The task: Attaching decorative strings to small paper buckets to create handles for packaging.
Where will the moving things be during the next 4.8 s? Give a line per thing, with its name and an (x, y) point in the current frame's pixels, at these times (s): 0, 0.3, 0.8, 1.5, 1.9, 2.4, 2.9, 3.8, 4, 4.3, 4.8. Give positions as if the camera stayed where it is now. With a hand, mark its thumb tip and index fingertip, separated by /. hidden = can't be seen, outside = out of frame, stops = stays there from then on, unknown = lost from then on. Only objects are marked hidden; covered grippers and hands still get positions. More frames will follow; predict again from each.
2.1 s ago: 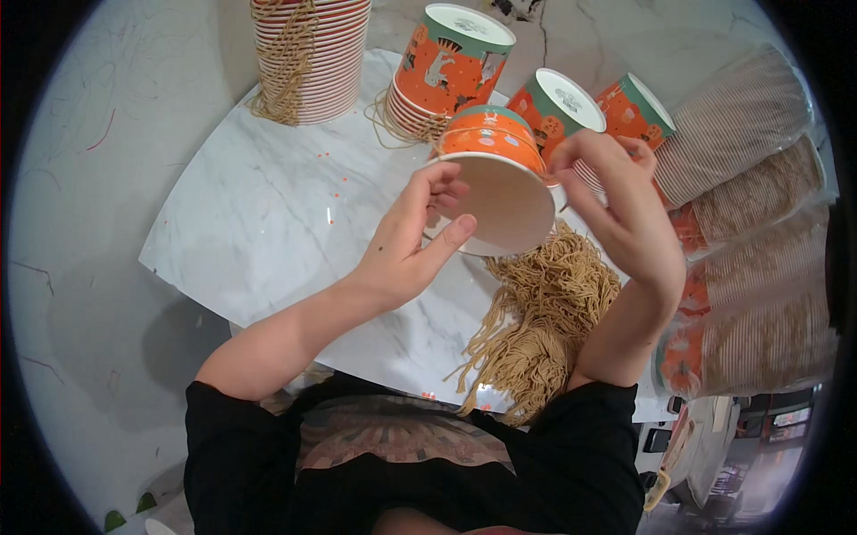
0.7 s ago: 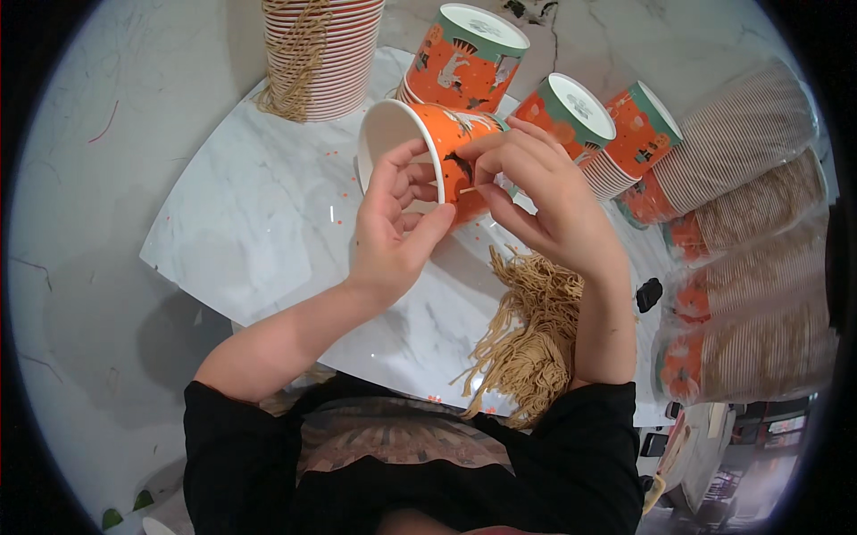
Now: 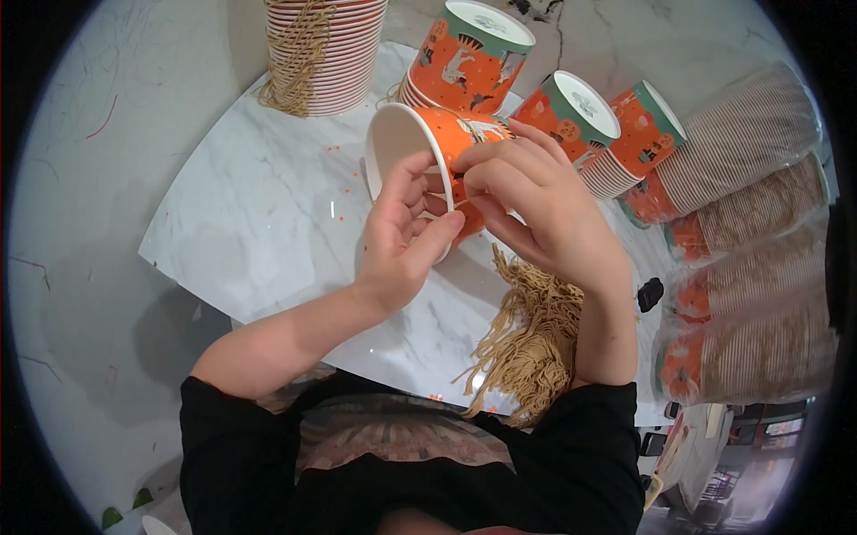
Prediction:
orange and green paper bucket: (437, 158) (444, 162) (463, 168) (471, 180) (464, 184) (459, 185) (464, 196) (498, 196) (496, 189) stops
tan string: (465, 199) (473, 183) (492, 164) (492, 168) (487, 180) (447, 188) (479, 188) (474, 225) (473, 209) (474, 202) (463, 176)
left hand: (455, 218)/(445, 153) (460, 225)/(456, 189) (461, 218)/(462, 174) (452, 194)/(456, 193) (459, 200)/(465, 172) (456, 195)/(463, 180) (440, 201)/(443, 195) (455, 214)/(455, 202) (460, 212)/(463, 189) (444, 192)/(445, 159) (460, 194)/(458, 173)
right hand: (480, 206)/(481, 189) (490, 194)/(493, 175) (512, 173)/(517, 159) (510, 178)/(516, 162) (505, 190)/(511, 172) (496, 201)/(504, 182) (521, 191)/(519, 174) (489, 235)/(501, 217) (493, 217)/(494, 204) (494, 214)/(503, 198) (505, 204)/(501, 192)

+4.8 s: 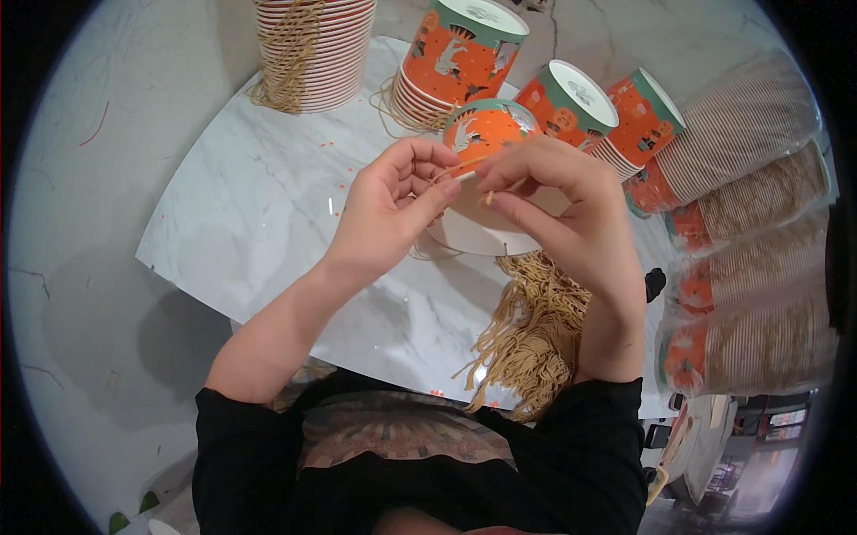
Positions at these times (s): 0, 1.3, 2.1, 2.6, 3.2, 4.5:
orange and green paper bucket: (491, 174) (488, 173) (486, 173) (481, 173) (474, 174) (471, 177)
tan string: (458, 167) (460, 180) (464, 176) (452, 195) stops
left hand: (456, 186)/(453, 165) (439, 193)/(453, 175) (452, 184)/(450, 157) (449, 208)/(461, 192) (446, 201)/(455, 190) (444, 184)/(451, 181)
right hand: (501, 195)/(496, 182) (500, 158)/(490, 144) (477, 175)/(477, 155) (484, 202)/(485, 186) (473, 215)/(478, 200) (467, 205)/(482, 191)

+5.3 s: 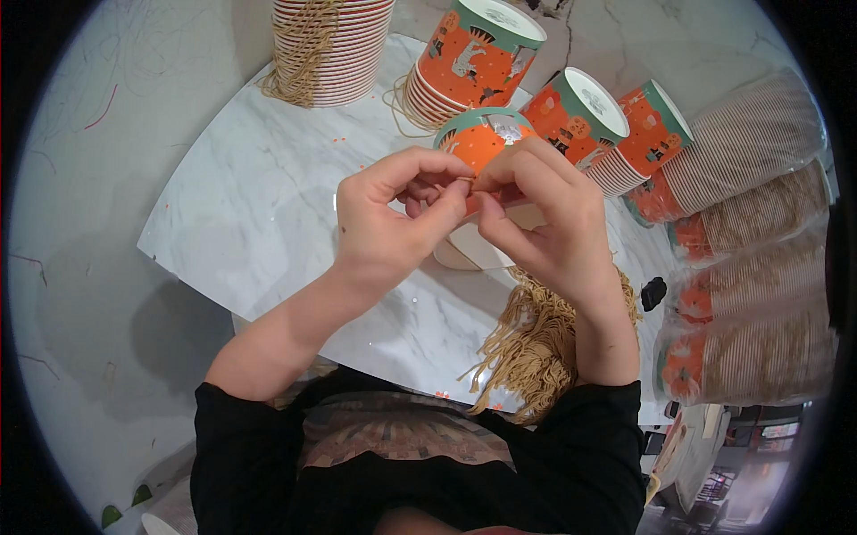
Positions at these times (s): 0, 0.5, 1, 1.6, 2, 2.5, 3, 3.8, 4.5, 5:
left hand: (456, 189)/(462, 172) (457, 193)/(464, 174) (458, 190)/(463, 173) (458, 189)/(465, 170) (459, 180)/(452, 165) (461, 188)/(459, 171) (461, 191)/(461, 172) (463, 183)/(463, 168) (456, 193)/(462, 185) (475, 191)/(469, 192)
right hand: (481, 204)/(493, 189) (487, 194)/(499, 178) (489, 187)/(496, 173) (489, 191)/(495, 171) (487, 188)/(494, 172) (494, 184)/(499, 182) (492, 189)/(498, 183) (479, 200)/(492, 180) (497, 188)/(498, 185) (494, 192)/(497, 186)

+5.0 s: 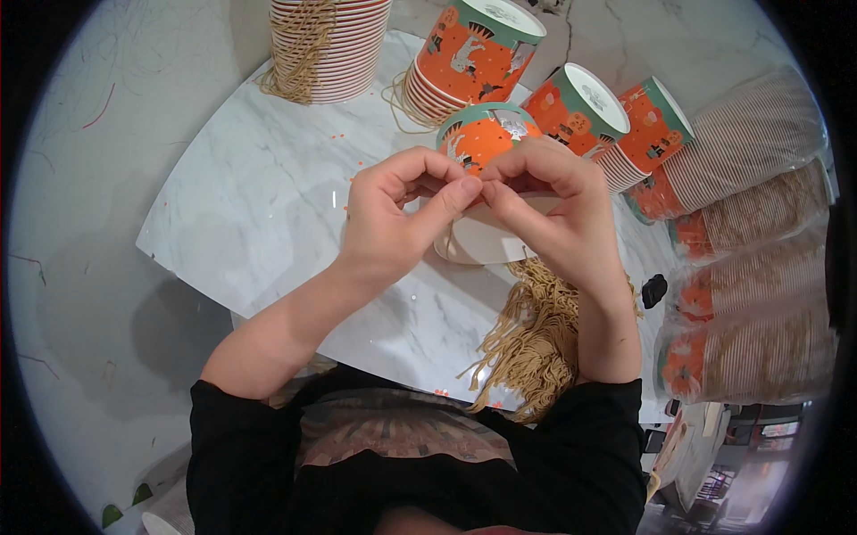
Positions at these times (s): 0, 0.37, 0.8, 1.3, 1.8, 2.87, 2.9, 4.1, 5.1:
tan string: (479, 185) (472, 187) (467, 181) (461, 185) (466, 178) (467, 174) (467, 174) (459, 184) (472, 181)
left hand: (473, 187)/(467, 188) (458, 175)/(460, 181) (456, 169)/(460, 177) (451, 158)/(458, 163) (458, 166)/(462, 163) (455, 171)/(456, 162) (455, 171)/(456, 162) (447, 160)/(462, 160) (460, 170)/(464, 151)
right hand: (492, 187)/(496, 182) (491, 189)/(492, 179) (473, 193)/(484, 170) (487, 194)/(494, 175) (482, 187)/(494, 167) (484, 187)/(487, 167) (485, 188)/(486, 168) (483, 189)/(488, 173) (489, 195)/(498, 178)

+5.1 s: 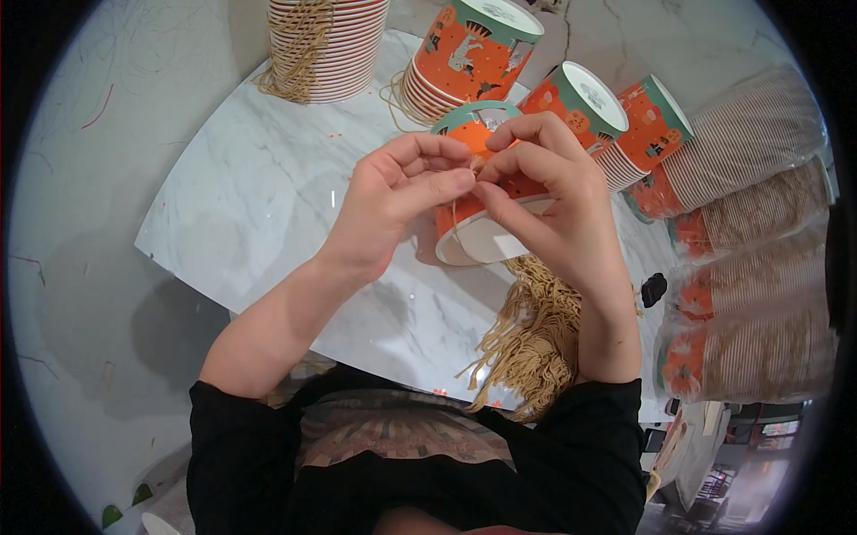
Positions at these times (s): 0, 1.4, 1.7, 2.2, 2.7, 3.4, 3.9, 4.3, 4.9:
left hand: (458, 169)/(462, 150) (455, 175)/(460, 151) (458, 176)/(463, 157) (457, 171)/(459, 152) (462, 173)/(459, 158) (452, 169)/(425, 163) (459, 168)/(436, 151) (466, 177)/(468, 168) (469, 179)/(462, 177)
right hand: (487, 193)/(496, 176) (489, 193)/(497, 179) (500, 189)/(505, 180) (500, 195)/(507, 186) (510, 193)/(515, 182) (501, 198)/(504, 186) (488, 191)/(500, 180) (496, 182)/(500, 171) (500, 179)/(508, 175)

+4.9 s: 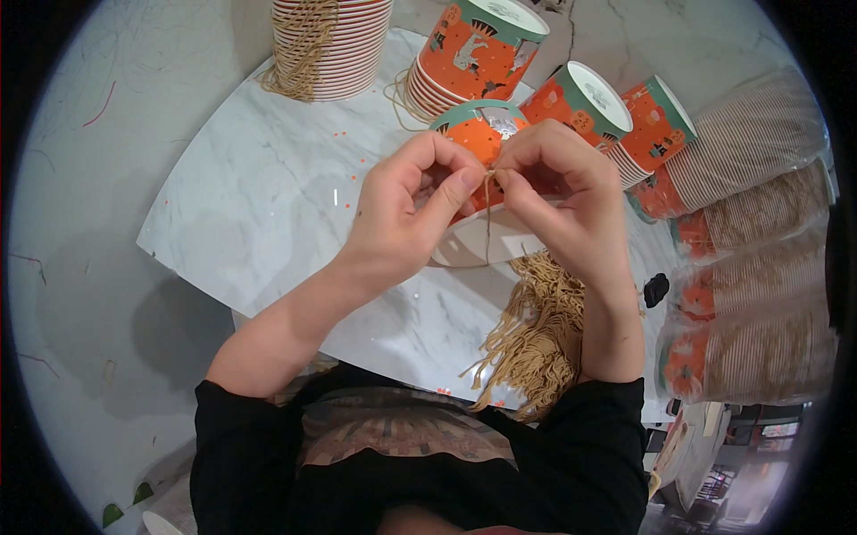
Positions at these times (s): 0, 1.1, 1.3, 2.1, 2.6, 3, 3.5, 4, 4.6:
tan string: (487, 181) (485, 179) (482, 180) (485, 176) (483, 178) (480, 174) (480, 190) (457, 180) (486, 177)
left hand: (475, 178)/(468, 177) (472, 179)/(479, 146) (470, 183)/(477, 147) (465, 176)/(468, 176) (464, 178)/(460, 184) (469, 180)/(452, 152) (458, 186)/(436, 153) (407, 151)/(393, 162) (483, 198)/(478, 185)
right hand: (507, 179)/(515, 175) (496, 181)/(509, 167) (492, 181)/(503, 167) (513, 176)/(517, 165) (508, 175)/(513, 163) (502, 181)/(501, 164) (503, 196)/(498, 178) (514, 185)/(516, 170) (511, 177)/(513, 162)

